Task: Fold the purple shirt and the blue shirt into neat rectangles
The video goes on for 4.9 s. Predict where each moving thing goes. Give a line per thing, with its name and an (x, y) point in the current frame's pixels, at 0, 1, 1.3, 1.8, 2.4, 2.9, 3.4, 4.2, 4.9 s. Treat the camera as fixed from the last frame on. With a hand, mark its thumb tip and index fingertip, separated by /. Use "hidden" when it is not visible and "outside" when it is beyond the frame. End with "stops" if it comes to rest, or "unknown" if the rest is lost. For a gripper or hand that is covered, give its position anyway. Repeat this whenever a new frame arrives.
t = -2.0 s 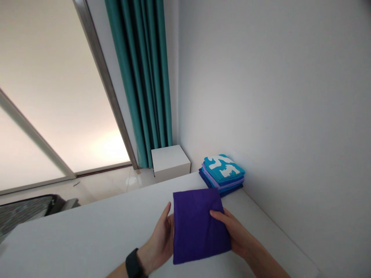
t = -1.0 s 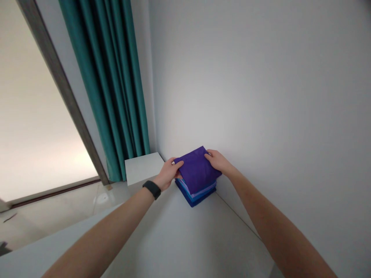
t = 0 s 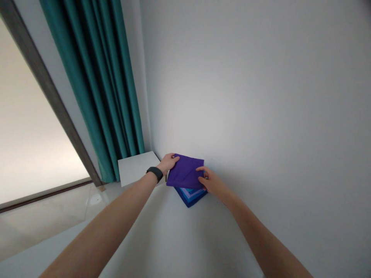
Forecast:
folded purple shirt: (186, 171) (189, 171) (189, 169) (189, 170) (192, 168) stops
left hand: (182, 158)/(181, 160) (179, 166)/(178, 164) (179, 162)/(177, 159) (178, 162)/(179, 161) (191, 186)/(191, 184) (190, 181)/(190, 185) (190, 182)/(190, 186) (193, 186)/(197, 179) (187, 184)/(194, 177)
right hand: (199, 178)/(196, 170) (190, 160)/(190, 159) (196, 159)/(196, 158) (200, 162)/(197, 161) (200, 184)/(198, 182) (195, 180)/(194, 181) (192, 183)/(193, 185) (212, 174)/(207, 174) (205, 183)/(199, 176)

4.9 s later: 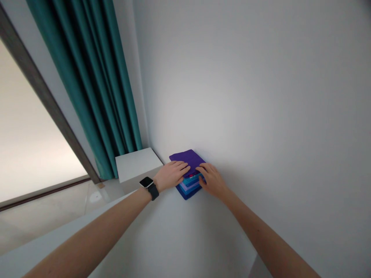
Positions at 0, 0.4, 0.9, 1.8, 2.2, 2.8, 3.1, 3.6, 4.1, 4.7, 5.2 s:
left hand: (184, 176)/(191, 169) (184, 173)/(190, 167) (174, 162)/(183, 159) (183, 167)/(184, 158) (190, 170)/(187, 161) (167, 158)/(171, 160) (171, 163)/(174, 158) (175, 162)/(177, 154) (190, 178)/(196, 171) (190, 180)/(193, 168) (174, 194)/(179, 177)
right hand: (201, 175)/(195, 169) (198, 170)/(190, 160) (201, 166)/(193, 160) (204, 163)/(194, 158) (188, 156)/(184, 153) (186, 166)/(183, 158) (186, 180)/(181, 167) (192, 182)/(187, 168) (205, 181)/(208, 167) (197, 193)/(196, 177) (196, 195)/(194, 179)

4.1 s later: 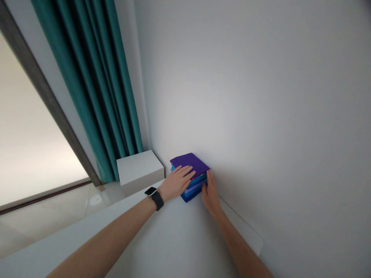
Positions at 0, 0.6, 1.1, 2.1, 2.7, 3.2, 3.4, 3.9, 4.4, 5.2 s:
left hand: (191, 181)/(196, 174) (191, 182)/(194, 171) (175, 196)/(180, 180) (157, 214)/(164, 214) (145, 223)/(152, 223) (142, 225)/(149, 224) (129, 231)/(136, 230) outside unknown
right hand: (205, 184)/(208, 170) (197, 195)/(197, 180) (196, 197)/(195, 181) (187, 214)/(181, 198) (171, 226)/(164, 220) (169, 228)/(162, 222) (155, 233)/(147, 228) (74, 270)/(59, 275) outside unknown

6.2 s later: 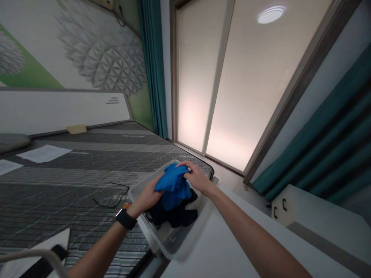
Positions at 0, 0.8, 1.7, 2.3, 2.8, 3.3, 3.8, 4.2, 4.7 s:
blue shirt with chest logos: (173, 185) (205, 182) outside outside outside outside outside outside outside
left hand: (168, 186)/(169, 172) (194, 198)/(188, 174) (293, 274)/(289, 250) (259, 249)/(262, 248) outside outside/(291, 269) (282, 258)/(275, 253) (284, 261)/(274, 252) outside
right hand: (186, 176)/(176, 169) (211, 186)/(214, 167) outside outside outside outside outside outside outside

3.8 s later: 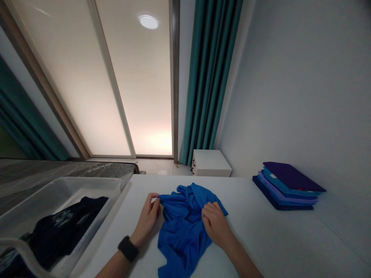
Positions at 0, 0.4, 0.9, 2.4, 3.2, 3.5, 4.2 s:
blue shirt with chest logos: (185, 224) (198, 225) (202, 231) (187, 177) (171, 183) (184, 178) (184, 186)
left hand: (160, 198)/(161, 199) (154, 200)/(154, 199) (170, 231)/(180, 223) (167, 179)/(168, 174) (152, 171)/(154, 167) (165, 176)/(168, 170) (164, 195)/(168, 186)
right hand: (206, 214)/(204, 223) (217, 203)/(214, 201) (193, 214)/(187, 201) (207, 180)/(202, 177) (182, 193)/(174, 192) (208, 178)/(203, 176) (210, 195)/(203, 187)

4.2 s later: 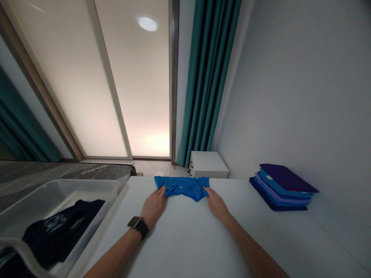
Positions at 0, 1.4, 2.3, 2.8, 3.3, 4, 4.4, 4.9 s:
blue shirt with chest logos: (183, 188) (181, 205) (184, 218) (183, 221) (185, 222) (185, 227) (184, 233) (184, 225)
left hand: (162, 197)/(167, 188) (164, 202)/(163, 190) (165, 227)/(167, 207) (169, 267)/(179, 238) (178, 234)/(184, 213) (179, 247)/(185, 224) (198, 219)/(204, 205) (205, 203)/(208, 195)
right hand: (209, 197)/(202, 189) (196, 211)/(191, 198) (201, 229)/(196, 210) (193, 255)/(188, 227) (191, 226)/(189, 208) (196, 245)/(190, 222) (213, 221)/(208, 205) (228, 217)/(228, 204)

